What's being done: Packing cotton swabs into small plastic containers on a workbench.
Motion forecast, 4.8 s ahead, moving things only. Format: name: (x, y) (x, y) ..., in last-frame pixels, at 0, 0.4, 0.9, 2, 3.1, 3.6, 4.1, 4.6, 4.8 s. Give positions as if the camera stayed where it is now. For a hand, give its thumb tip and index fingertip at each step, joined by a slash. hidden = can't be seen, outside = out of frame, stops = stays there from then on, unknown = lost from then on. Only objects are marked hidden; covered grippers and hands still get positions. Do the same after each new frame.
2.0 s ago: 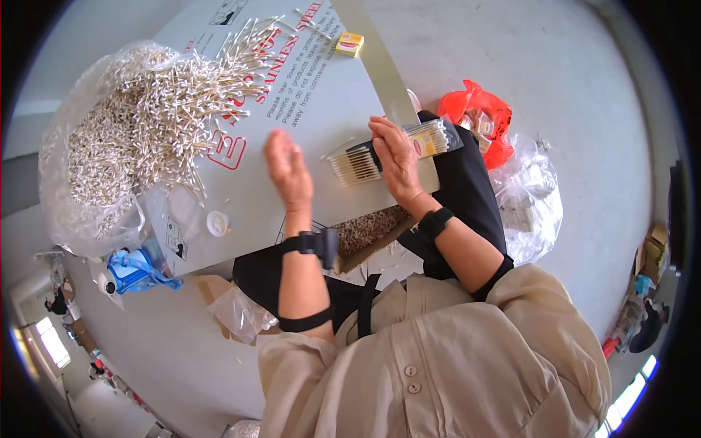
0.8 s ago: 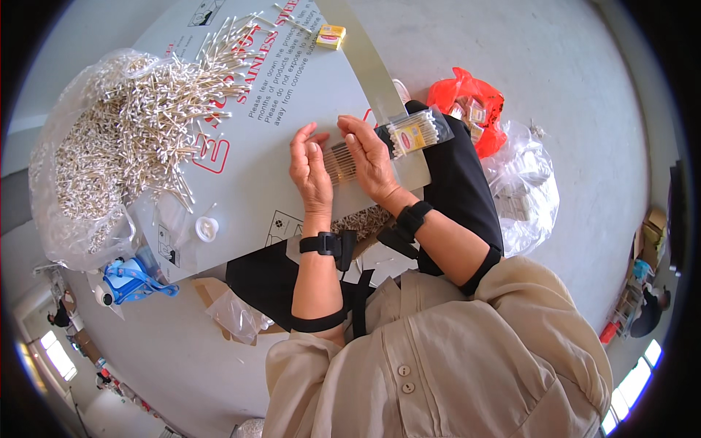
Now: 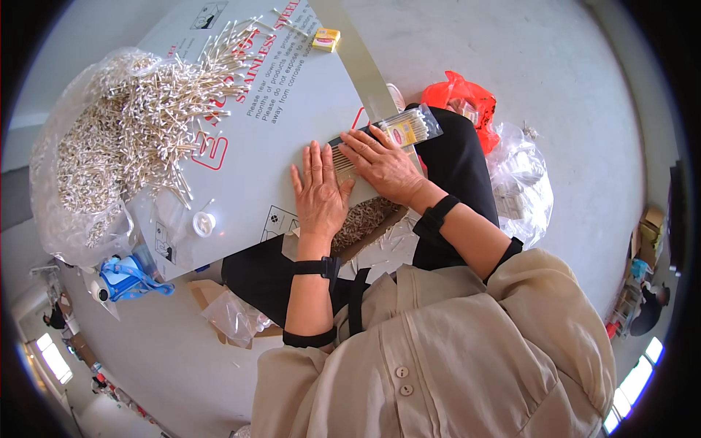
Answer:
bunch of cotton swabs: (341, 160) (342, 157) (343, 157) hidden (375, 139) (391, 133) hidden hidden hidden
right hand: (359, 169)/(343, 146) (363, 182)/(348, 153) (361, 180)/(344, 150) (392, 148)/(389, 114) (413, 118)/(405, 102) (415, 119)/(402, 108) (411, 129)/(410, 104) (346, 165)/(340, 151) (345, 165)/(338, 151)

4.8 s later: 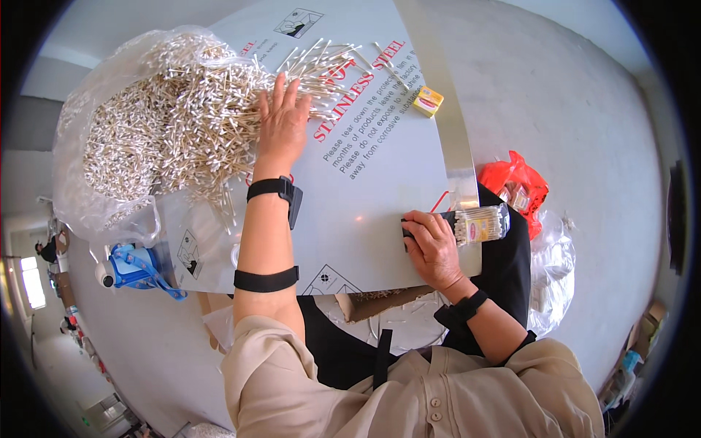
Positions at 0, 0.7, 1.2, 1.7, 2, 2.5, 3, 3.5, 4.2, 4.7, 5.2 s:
bunch of cotton swabs: (294, 101) (366, 190) (358, 208) (373, 214) (373, 214) (373, 214) (371, 226) (386, 225) (386, 225) (386, 225) (394, 225)
left hand: (301, 113)/(309, 96) (368, 199)/(365, 181) (344, 232)/(332, 210) (353, 195)/(349, 190) (328, 163)/(322, 164) (383, 298)/(383, 297) (348, 235)/(344, 218) (351, 207)/(353, 199) (359, 188)/(358, 182) (330, 182)/(321, 181) (374, 210)/(373, 203)

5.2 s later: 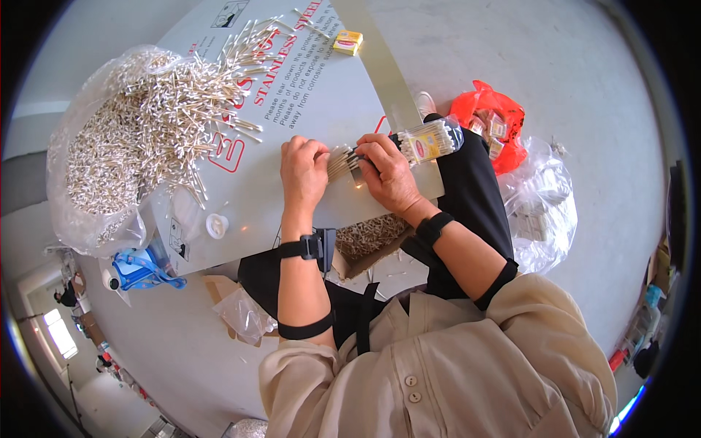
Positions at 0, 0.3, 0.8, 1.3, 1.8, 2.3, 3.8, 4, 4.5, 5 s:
small bunch of cotton swabs: hidden hidden (246, 130) (246, 130) (245, 132) (285, 114) (322, 135) (335, 149) hidden hidden
left hand: (325, 156)/(323, 150) (357, 172)/(321, 142) (325, 168)/(292, 145) (281, 175)/(279, 152) (249, 146)/(242, 132) (285, 124)/(278, 121) (307, 129)/(311, 117) (318, 146)/(320, 134) (316, 144)/(310, 125) (305, 144)/(305, 126)
right hand: (363, 165)/(360, 153) (370, 156)/(367, 145) (359, 139)/(351, 128) (368, 136)/(358, 122) (366, 148)/(362, 139) (359, 152)/(360, 139) (362, 149)/(361, 135) (363, 147)/(362, 134) (354, 136)/(350, 120) (352, 139)/(346, 126)

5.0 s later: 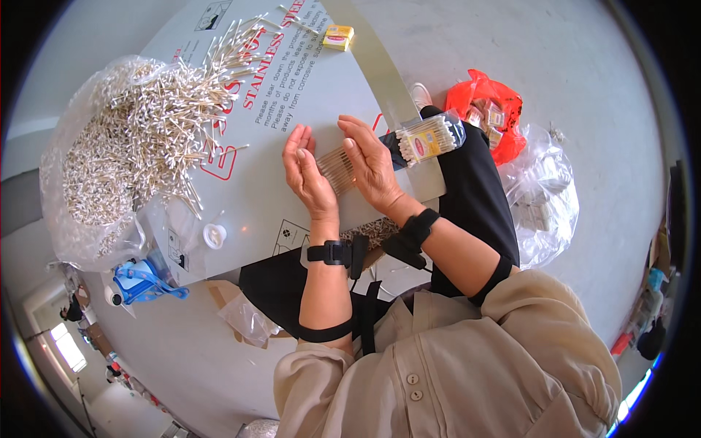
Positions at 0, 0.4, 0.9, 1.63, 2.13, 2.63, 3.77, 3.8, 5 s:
bunch of cotton swabs: (336, 171) (340, 172) (352, 165) (352, 164) (353, 165) (353, 165) (353, 167) (353, 167) (354, 173)
left hand: (299, 146)/(298, 127) (288, 158)/(284, 140) (368, 192)/(330, 152) unknown
right hand: (348, 139)/(341, 124) (354, 139)/(347, 125) (374, 144)/(366, 134) (372, 175)/(371, 172) (373, 173)/(370, 167) (371, 170)/(367, 161) (370, 171)/(370, 166) (370, 171)/(370, 165) (365, 162)/(359, 147)

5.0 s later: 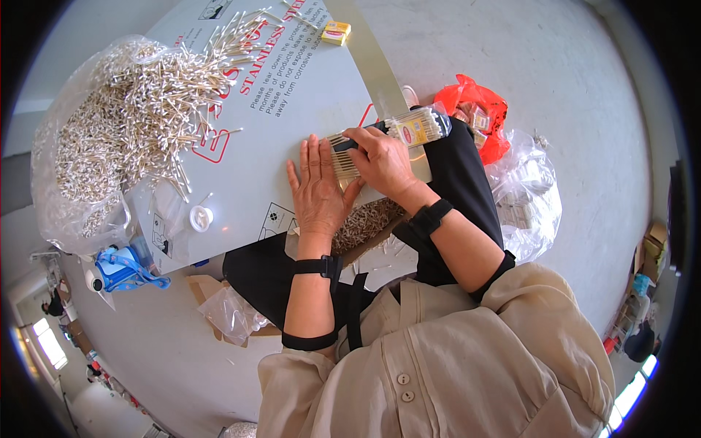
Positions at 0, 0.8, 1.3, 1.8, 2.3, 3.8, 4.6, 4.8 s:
bunch of cotton swabs: (343, 161) (345, 162) (342, 156) (343, 155) (339, 153) (342, 154) (384, 139) (383, 141)
single cotton swab: (342, 140) (311, 109) stops
right hand: (354, 151)/(349, 137) (329, 101)/(331, 99) (360, 176)/(347, 141) (361, 172)/(344, 141) (359, 218)/(349, 154) (372, 154)/(358, 127) (400, 142)/(395, 109) (400, 143)/(394, 110)

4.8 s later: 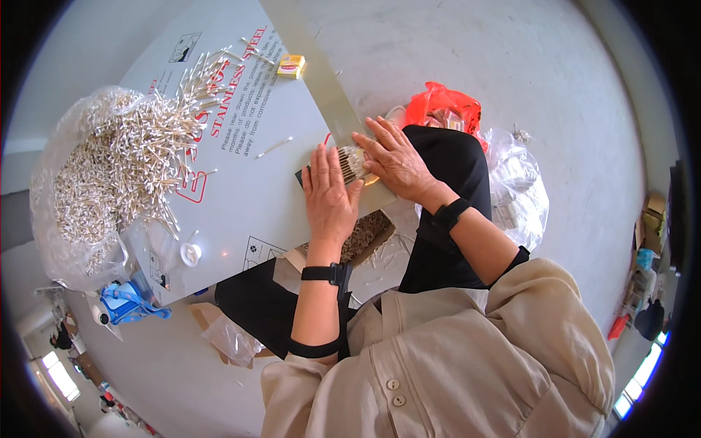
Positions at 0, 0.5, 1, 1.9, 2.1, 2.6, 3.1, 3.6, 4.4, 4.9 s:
clear swab packet with yellow label: (367, 160) (367, 160) (382, 147) (395, 140) (395, 142) (387, 145) stops
left hand: (361, 180)/(332, 148) (358, 180)/(336, 150) (316, 160)/(304, 141) (306, 163)/(300, 144) (306, 161)/(303, 142) (331, 177)/(319, 162) (333, 181)/(315, 155) (319, 159)/(302, 141) (334, 191)/(334, 187) (339, 189)/(341, 185)
right hand: (365, 165)/(356, 134) (362, 163)/(354, 134) (374, 139)/(368, 124) (376, 138)/(371, 126) (376, 137)/(371, 127) (380, 136)/(370, 130) (379, 136)/(371, 128) (383, 136)/(381, 126) stops

